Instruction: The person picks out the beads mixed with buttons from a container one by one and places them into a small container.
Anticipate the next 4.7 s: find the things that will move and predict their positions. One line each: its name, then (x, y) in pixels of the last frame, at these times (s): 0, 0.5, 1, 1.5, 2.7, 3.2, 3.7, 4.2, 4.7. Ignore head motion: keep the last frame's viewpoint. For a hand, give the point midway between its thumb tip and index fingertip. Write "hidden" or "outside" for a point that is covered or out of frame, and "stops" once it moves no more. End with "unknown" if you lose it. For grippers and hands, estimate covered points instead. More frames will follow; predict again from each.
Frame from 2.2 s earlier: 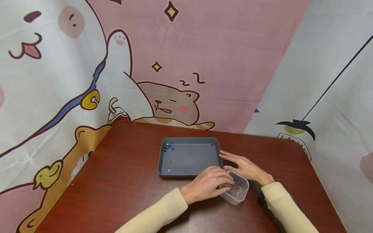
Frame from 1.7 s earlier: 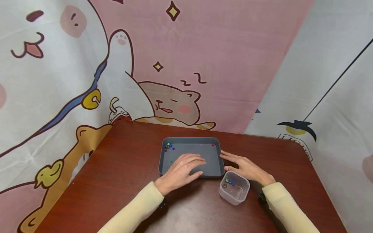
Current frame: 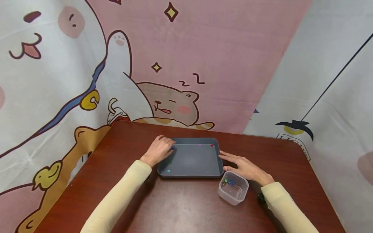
dark blue glass bead: hidden hidden (172, 147) hidden (176, 148) (184, 149) (196, 154) (211, 162) (227, 175)
left hand: (178, 147) (177, 147) (175, 148) (175, 148) (181, 150) (190, 151) (201, 156) (216, 165) (233, 179)

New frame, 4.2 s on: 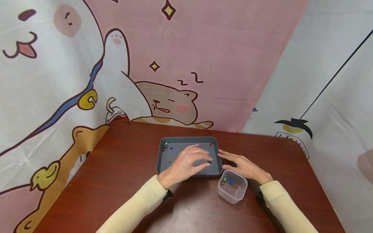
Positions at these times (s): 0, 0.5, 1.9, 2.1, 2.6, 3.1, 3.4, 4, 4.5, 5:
dark blue glass bead: (209, 162) (225, 175) (229, 187) stops
left hand: (215, 164) (231, 178) (228, 182) (218, 175) (191, 162) (177, 154) (174, 151) (174, 148) stops

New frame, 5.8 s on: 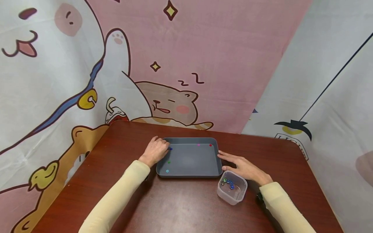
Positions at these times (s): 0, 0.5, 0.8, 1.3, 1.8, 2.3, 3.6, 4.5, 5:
teal glass bead: hidden hidden hidden hidden (178, 148) (194, 151) (229, 182) (230, 186) (234, 186)
left hand: (172, 149) (170, 148) (170, 148) (173, 148) (183, 149) (198, 152) (233, 184) (235, 187) (216, 171)

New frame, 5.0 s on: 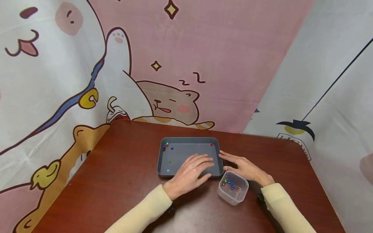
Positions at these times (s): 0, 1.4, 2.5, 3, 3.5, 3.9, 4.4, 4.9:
left hand: (217, 171) (178, 145) (176, 145) (177, 145) (174, 145) (174, 146) stops

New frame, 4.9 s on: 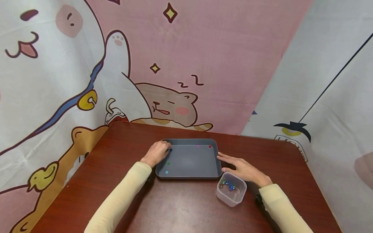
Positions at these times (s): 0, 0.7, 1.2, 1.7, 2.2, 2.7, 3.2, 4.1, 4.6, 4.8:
green glass bead: hidden (172, 148) (181, 151) (197, 157) (211, 165) (224, 177) (230, 185) stops
left hand: (174, 150) (176, 150) (187, 151) (202, 159) (216, 168) (229, 178) (234, 187) (229, 180) (197, 159) (187, 154)

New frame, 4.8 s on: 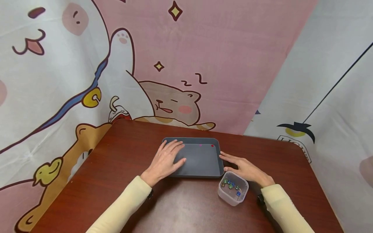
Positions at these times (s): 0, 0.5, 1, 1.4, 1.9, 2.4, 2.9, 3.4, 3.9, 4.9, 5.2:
small blue glass bead: hidden hidden hidden hidden hidden (172, 147) (172, 147) (172, 148) (174, 148) (191, 151) (203, 158)
left hand: (189, 152) (178, 145) (177, 145) (176, 145) (175, 146) (176, 147) (177, 148) (177, 149) (178, 149) (195, 152) (207, 160)

